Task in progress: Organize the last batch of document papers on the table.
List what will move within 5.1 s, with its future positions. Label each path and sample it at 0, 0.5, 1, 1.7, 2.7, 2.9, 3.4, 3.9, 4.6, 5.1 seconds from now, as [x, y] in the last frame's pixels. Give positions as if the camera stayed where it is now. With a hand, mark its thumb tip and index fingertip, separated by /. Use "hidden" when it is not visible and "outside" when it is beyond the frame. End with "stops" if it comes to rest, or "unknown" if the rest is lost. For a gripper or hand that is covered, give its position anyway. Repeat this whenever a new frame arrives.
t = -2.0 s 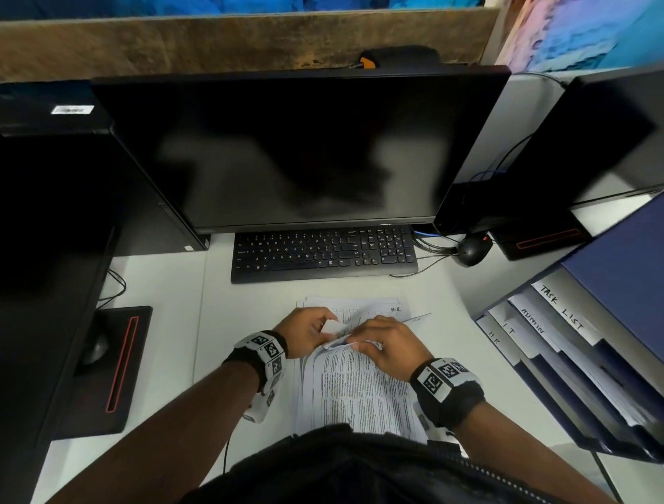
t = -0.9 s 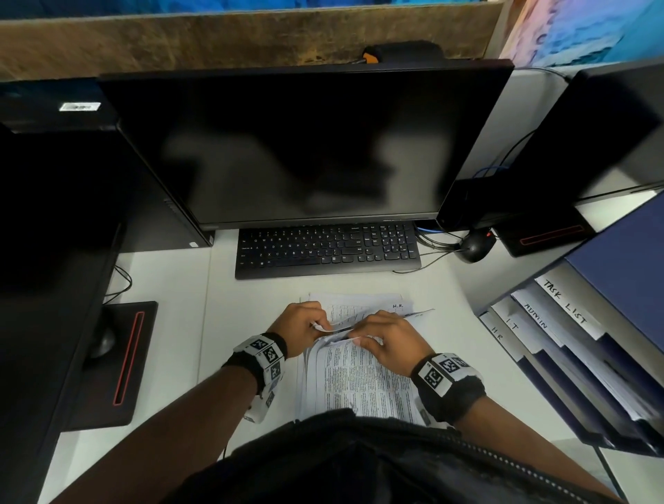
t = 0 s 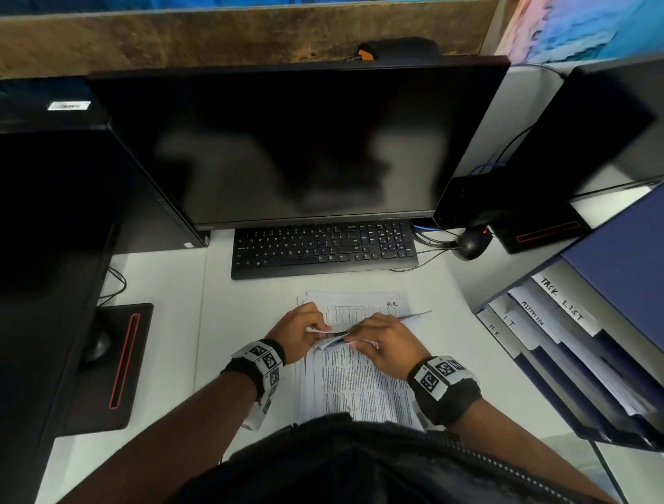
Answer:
left hand: [323, 335]/[325, 335] [321, 323]/[319, 321] [320, 331]/[320, 331] [313, 327]/[322, 320] [313, 327]/[322, 327] [317, 332]/[326, 331] [317, 328]/[319, 324] [318, 326]/[319, 318] [316, 333]/[318, 333] [319, 327]/[318, 321]

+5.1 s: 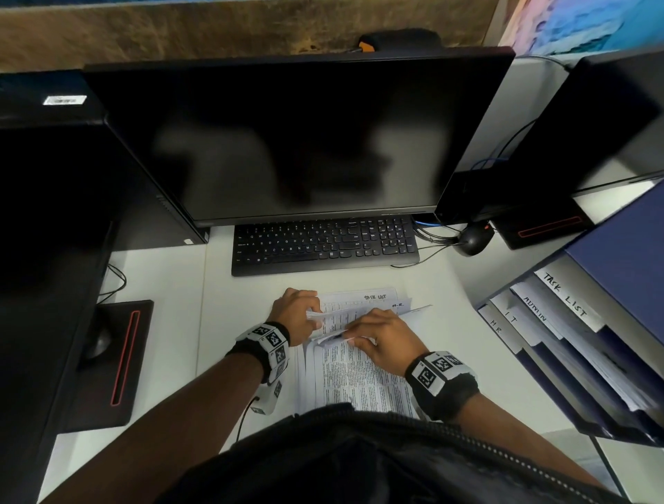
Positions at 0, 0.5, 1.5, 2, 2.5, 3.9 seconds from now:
sheaf of printed papers marked H.R.: [358, 374] [359, 377] [357, 375] [358, 378] [348, 351] [354, 371]
stack of printed papers marked Task List: [358, 302] [356, 306] [355, 304] [347, 313] stops
left hand: [320, 323]/[319, 317] [317, 329]/[317, 329] [317, 324]/[314, 322] [318, 329]/[319, 328] [307, 282]/[303, 281] [318, 306]/[315, 312]
right hand: [349, 341]/[342, 334] [349, 342]/[341, 338] [348, 342]/[339, 336] [349, 347]/[340, 341] [358, 355]/[346, 350] [351, 299]/[342, 299]

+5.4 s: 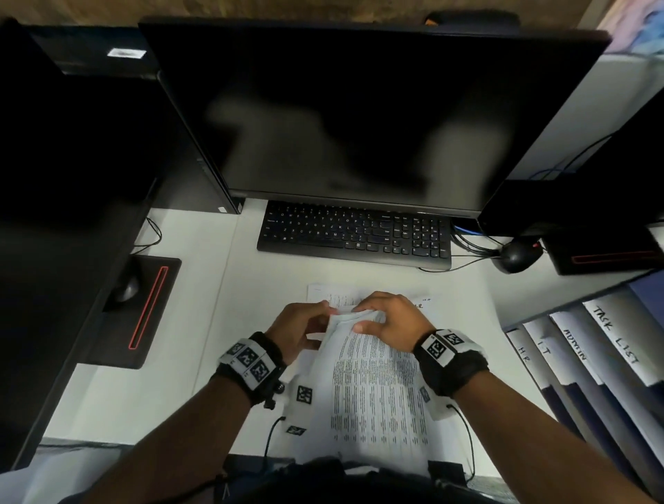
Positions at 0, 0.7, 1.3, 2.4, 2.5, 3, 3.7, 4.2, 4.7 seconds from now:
sheaf of printed papers marked H.R.: [370, 390] [370, 391] [369, 391] [359, 391] stops
stack of printed papers marked Task List: [348, 294] [348, 294] [348, 294] [348, 294] [348, 294] [348, 294] [353, 304] [366, 301] [358, 302]
left hand: [329, 303]/[344, 315] [327, 307]/[336, 311] [313, 306]/[309, 286] [321, 317]/[315, 310] [320, 314]/[313, 307] [321, 314]/[324, 304] [321, 298]/[322, 290] [319, 315]/[320, 318] [316, 321]/[319, 323]
right hand: [352, 328]/[354, 313] [349, 323]/[349, 315] [355, 345]/[352, 329] [353, 342]/[347, 327] [356, 343]/[349, 327] [367, 346]/[354, 331] [365, 344]/[352, 333] [361, 337]/[350, 325] [360, 337]/[348, 325]

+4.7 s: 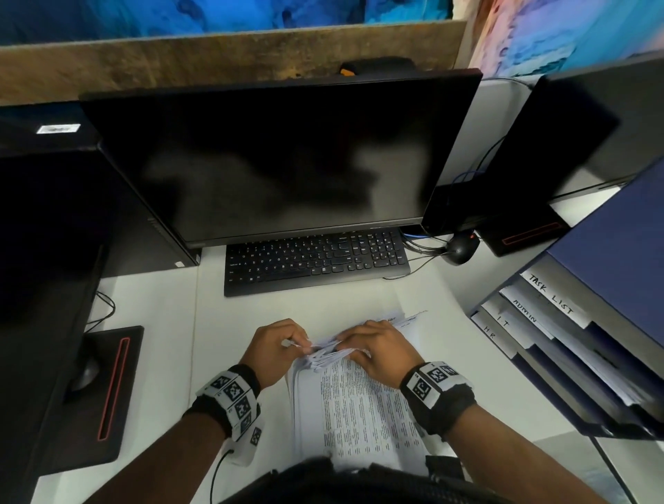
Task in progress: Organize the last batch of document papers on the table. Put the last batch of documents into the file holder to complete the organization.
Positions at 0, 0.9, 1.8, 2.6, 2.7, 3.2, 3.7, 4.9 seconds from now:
sheaf of printed papers marked H.R.: [357, 405] [356, 407] [362, 403] [356, 397] [354, 394] [350, 379] [357, 276] [388, 300]
stack of printed papers marked Task List: [345, 335] [336, 359] stops
left hand: [302, 350]/[307, 351] [328, 369]/[329, 343] [338, 339]/[336, 358] [317, 333]/[319, 323] [316, 332]/[318, 322] [327, 332]/[329, 318] [325, 268]/[302, 230] [342, 302]/[349, 295]
right hand: [348, 354]/[335, 346] [356, 349]/[343, 344] [366, 349]/[361, 338] [363, 357]/[356, 355] [360, 344]/[351, 341] [371, 310]/[389, 276] [400, 269]/[413, 249] [456, 303]/[462, 277]

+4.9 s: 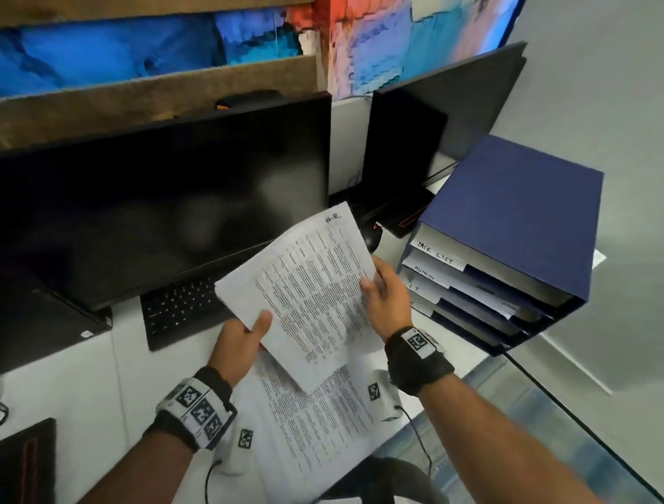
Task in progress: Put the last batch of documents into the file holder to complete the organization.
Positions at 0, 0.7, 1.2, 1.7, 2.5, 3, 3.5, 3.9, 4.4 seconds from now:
sheaf of printed papers marked H.R.: [309, 296] [376, 356] [385, 352] [397, 377] [410, 376] [418, 347] [438, 329] [439, 321] hidden
left hand: [268, 311]/[274, 303] [339, 341]/[345, 326] [349, 352]/[347, 342] [347, 364]/[347, 369] [358, 392]/[353, 392] [380, 360]/[372, 364] [403, 323]/[407, 323] [414, 307]/[411, 311] [411, 308]/[411, 302]
right hand: [365, 280]/[364, 258] [404, 319]/[408, 298] [451, 362]/[460, 352] [464, 363]/[460, 351] [480, 349]/[483, 348] [459, 369]/[460, 374] [474, 363]/[473, 367] [479, 353]/[474, 351] [460, 337]/[455, 328]

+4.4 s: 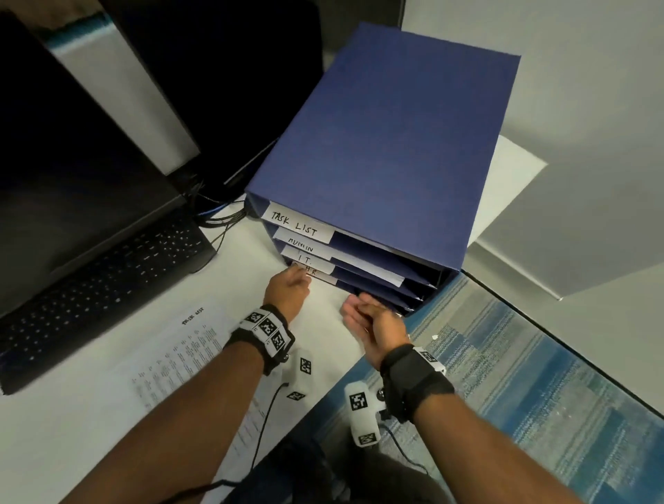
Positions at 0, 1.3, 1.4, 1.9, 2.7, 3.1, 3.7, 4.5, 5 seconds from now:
stack of printed papers marked Task List: [187, 374] [218, 404] [217, 402] [211, 406] [210, 402] [215, 399] [212, 399] [205, 402] [199, 404]
left hand: [308, 281]/[310, 273] [135, 404]/[109, 373] [132, 407]/[99, 374] [131, 390]/[136, 379] [116, 382]/[123, 382] [107, 395]/[105, 377] [98, 385]/[103, 378] [89, 380]/[87, 378] [96, 387]/[89, 364]
right hand: [362, 308]/[358, 296] [208, 354]/[219, 328] [209, 353]/[219, 327] [164, 367]/[151, 346] [144, 374]/[136, 375] [146, 376]/[139, 383] [138, 369]/[131, 372] [132, 355]/[127, 359] [139, 379]/[125, 380]

